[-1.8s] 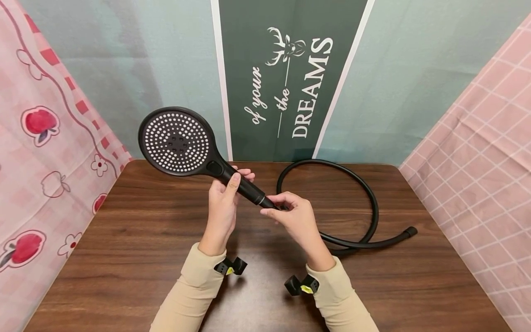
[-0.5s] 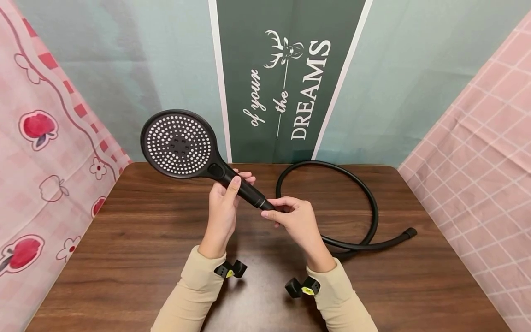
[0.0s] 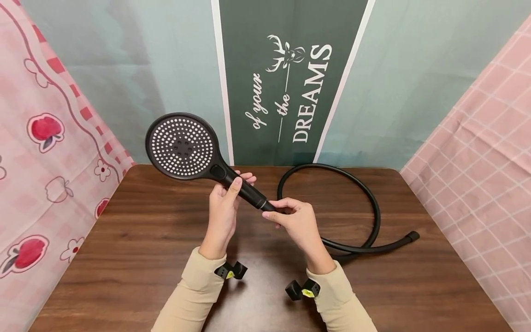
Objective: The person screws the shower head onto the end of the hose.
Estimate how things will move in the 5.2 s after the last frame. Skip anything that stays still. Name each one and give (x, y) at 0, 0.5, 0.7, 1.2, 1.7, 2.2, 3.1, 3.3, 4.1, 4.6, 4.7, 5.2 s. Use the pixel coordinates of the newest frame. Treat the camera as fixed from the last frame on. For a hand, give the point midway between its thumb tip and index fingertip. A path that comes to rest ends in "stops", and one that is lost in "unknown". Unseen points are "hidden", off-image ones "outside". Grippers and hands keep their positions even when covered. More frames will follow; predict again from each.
black handheld shower head: (199, 160) (196, 163) (199, 163) (204, 159) (205, 159) (206, 159) (203, 162) (201, 160) (195, 161) (197, 170) (197, 171) (198, 180)
left hand: (243, 175) (241, 177) (239, 175) (195, 163) (162, 144) (159, 132) (157, 136) (155, 135) (156, 140) (162, 152) (163, 155) (167, 166)
right hand: (271, 210) (270, 210) (270, 209) (273, 208) (274, 207) (275, 206) (272, 209) (269, 206) (253, 200) (252, 204) (251, 206) (249, 210)

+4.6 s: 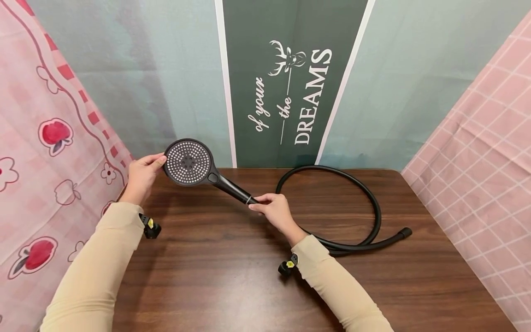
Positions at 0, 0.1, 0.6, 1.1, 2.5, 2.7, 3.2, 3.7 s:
black handheld shower head: (201, 172) (201, 173) (202, 182) (203, 187) (205, 190) stops
left hand: (168, 154) (169, 157) (172, 168) (174, 175) (177, 180) (178, 180) (178, 181) (172, 182)
right hand: (255, 205) (254, 206) (253, 211) stops

